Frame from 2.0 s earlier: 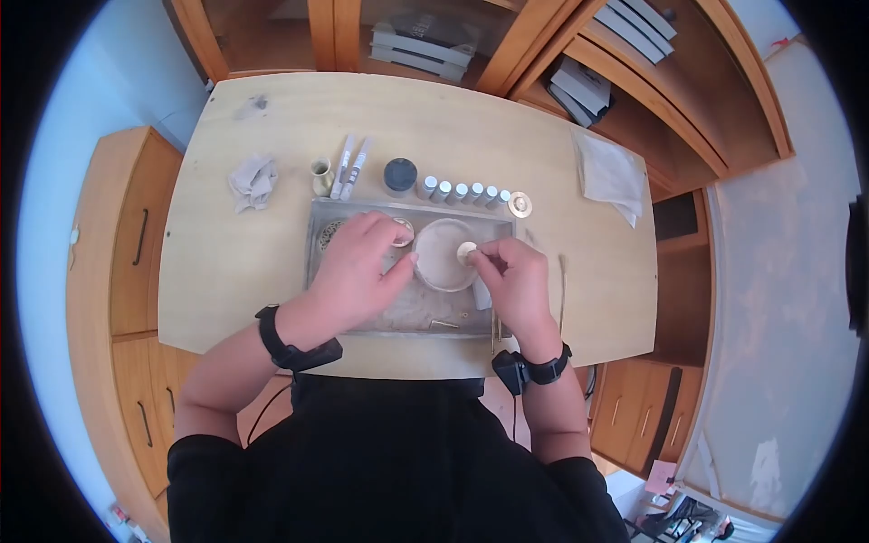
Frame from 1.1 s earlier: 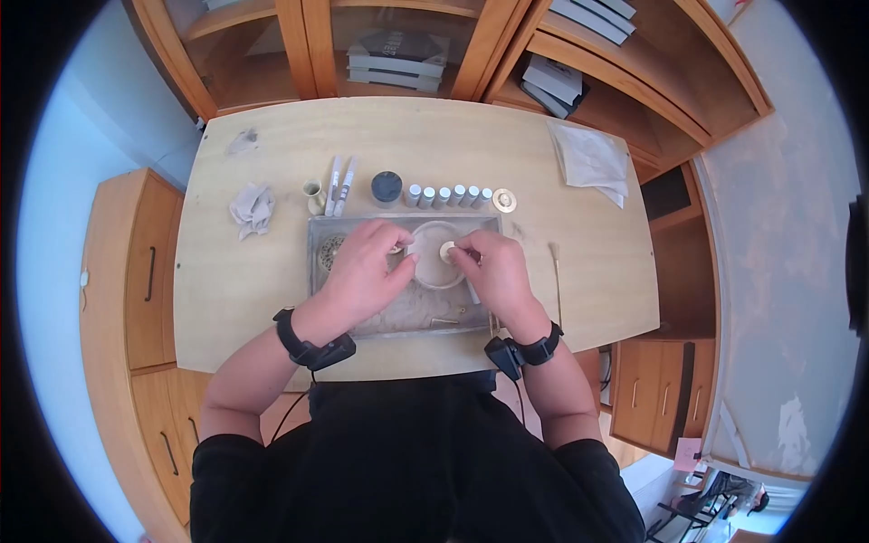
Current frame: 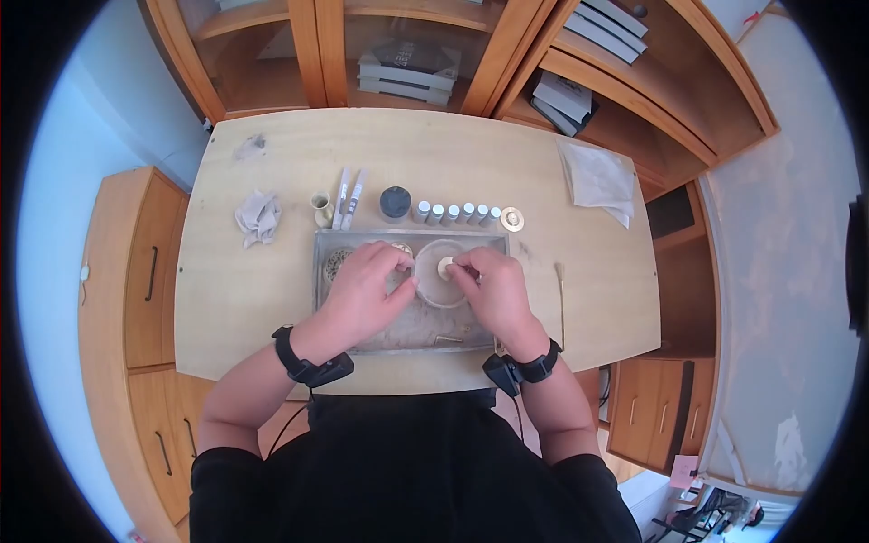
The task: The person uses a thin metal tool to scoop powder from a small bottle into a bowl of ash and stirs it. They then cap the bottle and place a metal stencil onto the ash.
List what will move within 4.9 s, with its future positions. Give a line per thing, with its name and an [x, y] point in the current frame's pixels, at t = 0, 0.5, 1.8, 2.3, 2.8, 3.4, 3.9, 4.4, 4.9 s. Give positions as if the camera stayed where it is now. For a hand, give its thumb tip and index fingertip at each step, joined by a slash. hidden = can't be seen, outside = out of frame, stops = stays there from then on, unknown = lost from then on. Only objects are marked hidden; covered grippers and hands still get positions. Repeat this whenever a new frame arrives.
round brass ash press: [447, 267] [449, 272] [440, 265] [447, 274] [407, 322] stops
left hand: [411, 282]/[405, 267] [408, 282]/[404, 267] [402, 286]/[398, 271] [403, 289]/[398, 275] [381, 300]/[375, 287] [324, 305]/[319, 290] [289, 296]/[269, 277] [307, 288]/[291, 277] [261, 280]/[256, 272]
right hand: [452, 269]/[459, 265] [454, 274]/[461, 272] [448, 268]/[454, 266] [451, 282]/[458, 278] [414, 333]/[417, 329] [479, 326]/[486, 323] [541, 328]/[548, 316] [544, 337]/[551, 325] [543, 339]/[552, 328]

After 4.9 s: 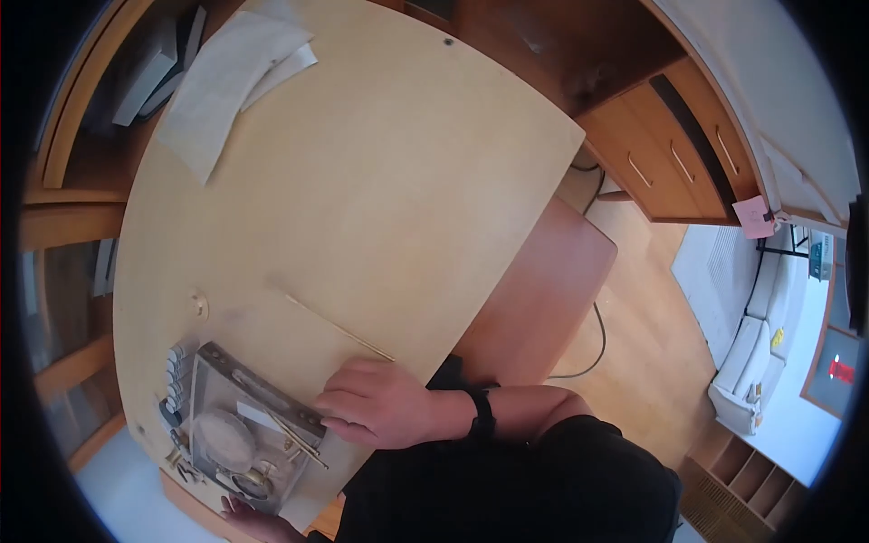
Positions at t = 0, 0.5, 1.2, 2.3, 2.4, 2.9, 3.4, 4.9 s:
left hand: [222, 511]/[222, 494] [222, 508]/[218, 491] [222, 510]/[218, 491] [228, 510]/[221, 498] [232, 508]/[224, 499] [244, 509]/[235, 505] [249, 514]/[239, 510] [224, 509]/[217, 509]
right hand: [328, 422]/[320, 404] [332, 421]/[328, 407] [332, 416]/[328, 406] [330, 401]/[330, 400] [332, 399]/[339, 402] [320, 390]/[318, 387] [321, 413]/[324, 411] [271, 471]/[258, 470]

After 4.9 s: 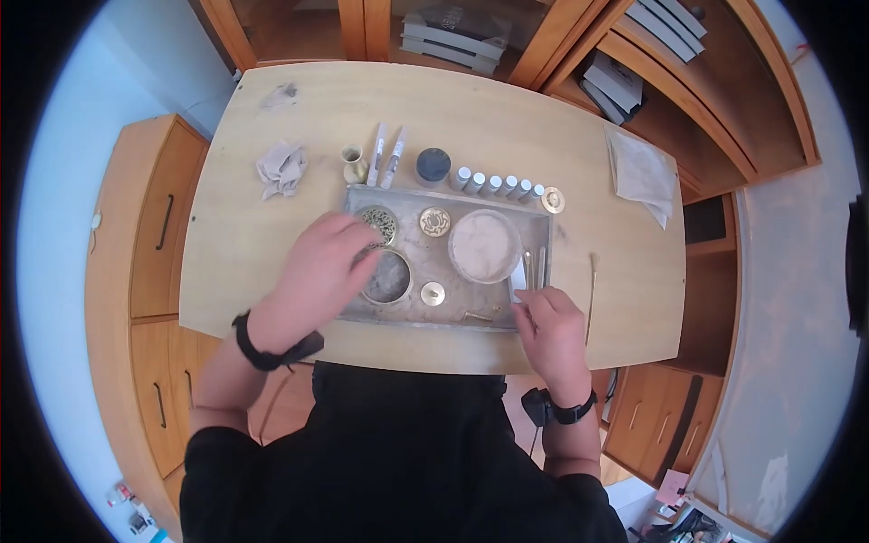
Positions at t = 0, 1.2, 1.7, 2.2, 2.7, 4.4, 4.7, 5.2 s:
round brass ash press: [432, 293] [432, 293] [432, 293] [432, 293] [431, 292] [485, 245] stops
patterned brass incense stencil: [434, 221] [458, 211] [489, 245] stops
left hand: [373, 255]/[372, 244] [438, 234]/[433, 232] [468, 259]/[467, 253] [457, 248]/[458, 241] [387, 271]/[386, 256] [367, 267]/[366, 255] stops
right hand: [518, 309]/[522, 298] [508, 325]/[514, 319] [514, 332]/[522, 332] [502, 330]/[507, 321] [439, 312]/[434, 293] [494, 248]/[496, 244] [494, 249]/[502, 250] [492, 248]/[496, 244]

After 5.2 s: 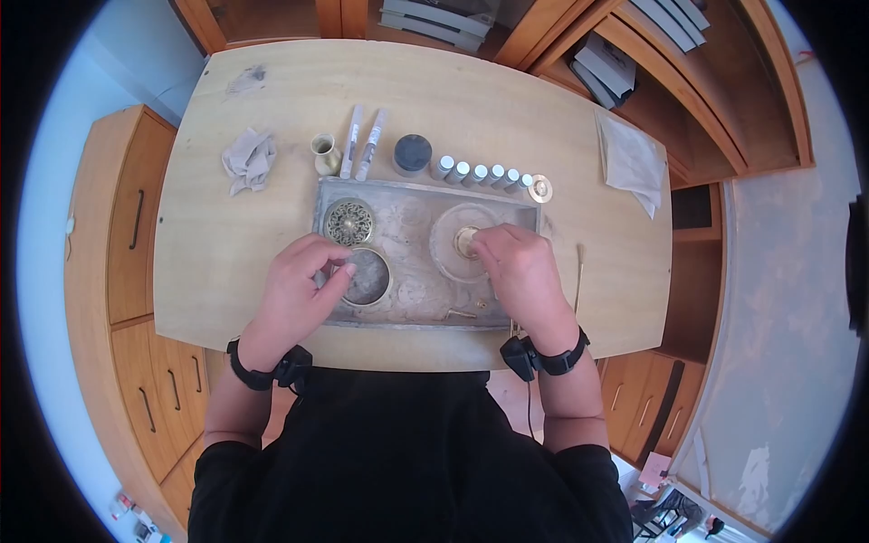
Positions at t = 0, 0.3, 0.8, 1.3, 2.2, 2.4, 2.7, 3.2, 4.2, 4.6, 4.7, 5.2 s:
round brass ash press: [468, 242] [469, 242] [480, 245] [419, 293] stops
patterned brass incense stencil: [464, 243] [464, 243] [464, 243] [464, 243] [469, 241] [469, 241] [469, 241] [468, 239] [413, 225] [391, 235] [393, 236] [401, 241]
left hand: [346, 269]/[346, 258] [347, 270]/[345, 259] [335, 276]/[335, 266] [338, 278]/[338, 268] [337, 281]/[337, 273] [338, 281]/[337, 273] [337, 282]/[336, 272] [335, 282]/[335, 272] [330, 285]/[328, 276] [328, 284]/[328, 274] stops
right hand: [478, 247]/[482, 243] [485, 253]/[486, 249] [505, 256]/[508, 253] [437, 314]/[435, 308] [478, 265]/[479, 261] [476, 265]/[476, 259] [473, 262]/[475, 259] [474, 257]/[478, 258] [424, 251]/[424, 244] [406, 260]/[405, 256] [406, 266]/[405, 262] [539, 259]/[554, 262]

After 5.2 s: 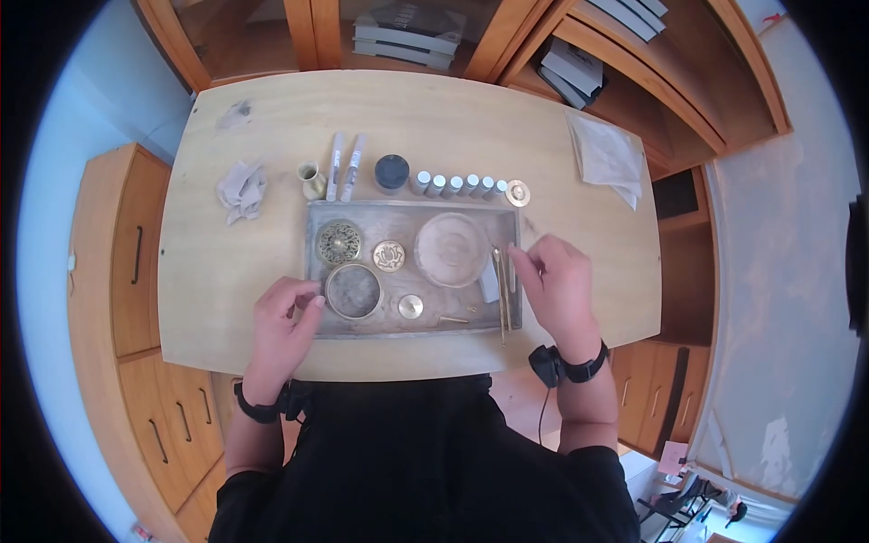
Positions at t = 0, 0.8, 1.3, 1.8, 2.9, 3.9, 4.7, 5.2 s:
thin brass spoon: [500, 292] [500, 292] [545, 285] [549, 288] [534, 274] [533, 274] [541, 275] [558, 270]
right hand: [517, 257]/[532, 258] [499, 338]/[509, 313] [505, 348]/[500, 321] [511, 339]/[505, 325] [506, 324]/[505, 312] [504, 317]/[501, 303] [503, 306]/[503, 294] [522, 298]/[523, 286]

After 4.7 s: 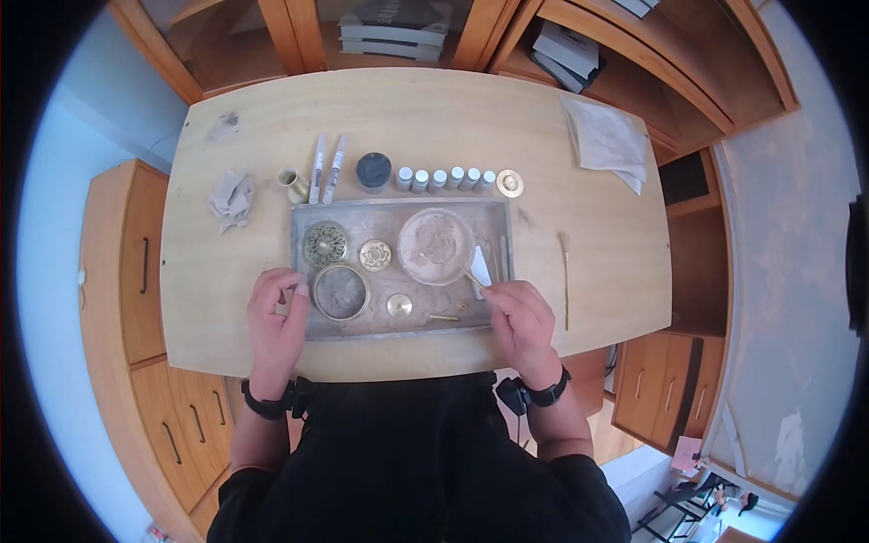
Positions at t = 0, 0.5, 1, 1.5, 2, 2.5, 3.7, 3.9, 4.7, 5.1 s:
thin brass spoon: [475, 281] [499, 275] [475, 288] [505, 268] [482, 281] [470, 298] [503, 297] [493, 294] [503, 273] [487, 263]
small brass bottle: [293, 186] [293, 186] [293, 186] [293, 186] [293, 186] [290, 182] [319, 215] [346, 234] [394, 242] [400, 238]
left hand: [300, 289]/[299, 278] [300, 290]/[300, 280] [299, 293]/[300, 282] [298, 293]/[296, 283] [275, 231]/[261, 208] [301, 194]/[294, 180] [333, 231]/[329, 203] [348, 246]/[350, 221] [385, 256]/[397, 230] [391, 252]/[403, 227]
right hand: [491, 304]/[487, 292] [511, 295]/[510, 283] [497, 310]/[493, 300] [528, 305]/[526, 294] [493, 315]/[487, 304] [476, 339]/[466, 324] [526, 323]/[526, 316] [509, 316]/[509, 307] [527, 289]/[522, 278] [529, 284]/[524, 272]

